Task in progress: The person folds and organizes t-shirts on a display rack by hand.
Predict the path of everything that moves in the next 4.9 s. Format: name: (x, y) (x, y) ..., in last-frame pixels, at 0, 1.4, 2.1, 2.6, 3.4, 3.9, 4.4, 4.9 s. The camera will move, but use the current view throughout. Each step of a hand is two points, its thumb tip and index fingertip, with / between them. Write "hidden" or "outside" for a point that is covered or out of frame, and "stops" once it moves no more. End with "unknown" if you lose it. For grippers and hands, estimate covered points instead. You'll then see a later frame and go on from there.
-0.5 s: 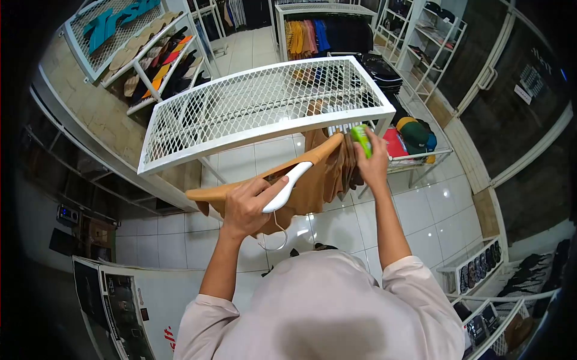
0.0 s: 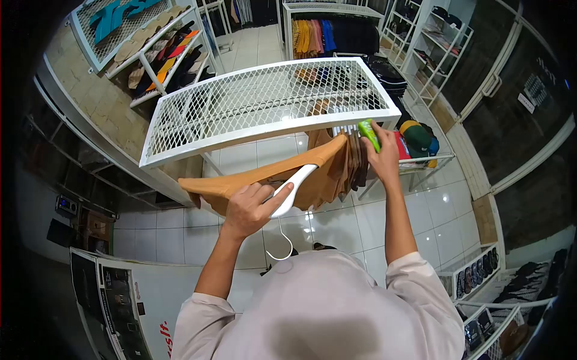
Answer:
tan t-shirt on white hanger: (275, 180) (246, 201) (214, 240) (184, 255) (199, 235) (210, 216) (236, 194) (250, 191)
green clothes brush: (369, 135) (328, 140) (218, 216) (183, 219) (244, 152) (281, 140) (315, 140) (335, 139)
left hand: (275, 201)/(292, 186) (240, 211)/(241, 191) (184, 199)/(179, 206) (132, 245)/(144, 249) (143, 232)/(154, 231) (160, 207)/(171, 209) (186, 182)/(196, 186) (201, 172)/(210, 183)
right hand: (366, 140)/(374, 123) (329, 142)/(331, 123) (224, 240)/(213, 214) (188, 231)/(176, 202) (235, 161)/(249, 136) (268, 149)/(286, 129) (305, 141)/(324, 127) (325, 140)/(342, 130)

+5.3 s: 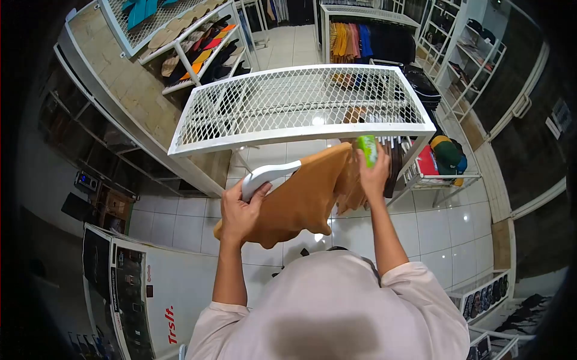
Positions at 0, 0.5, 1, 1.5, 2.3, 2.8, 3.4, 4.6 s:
tan t-shirt on white hanger: (288, 195) (289, 193) (280, 188) (284, 188) (300, 201) (312, 202) (328, 194) (354, 157)
green clothes brush: (367, 149) (370, 139) (375, 135) (372, 138) (379, 158) (405, 116) (402, 106) (402, 106)
left hand: (266, 186)/(262, 180) (266, 205)/(279, 187) (271, 207)/(284, 194) (274, 208)/(287, 196) (261, 170)/(264, 171) (283, 184)/(283, 183) (337, 188)/(334, 176) (361, 164)/(356, 153)
right hand: (361, 152)/(379, 141) (364, 144)/(379, 128) (364, 141)/(378, 124) (365, 144)/(375, 127) (368, 164)/(389, 153) (402, 120)/(418, 112) (389, 151)/(396, 142) (361, 170)/(363, 164)

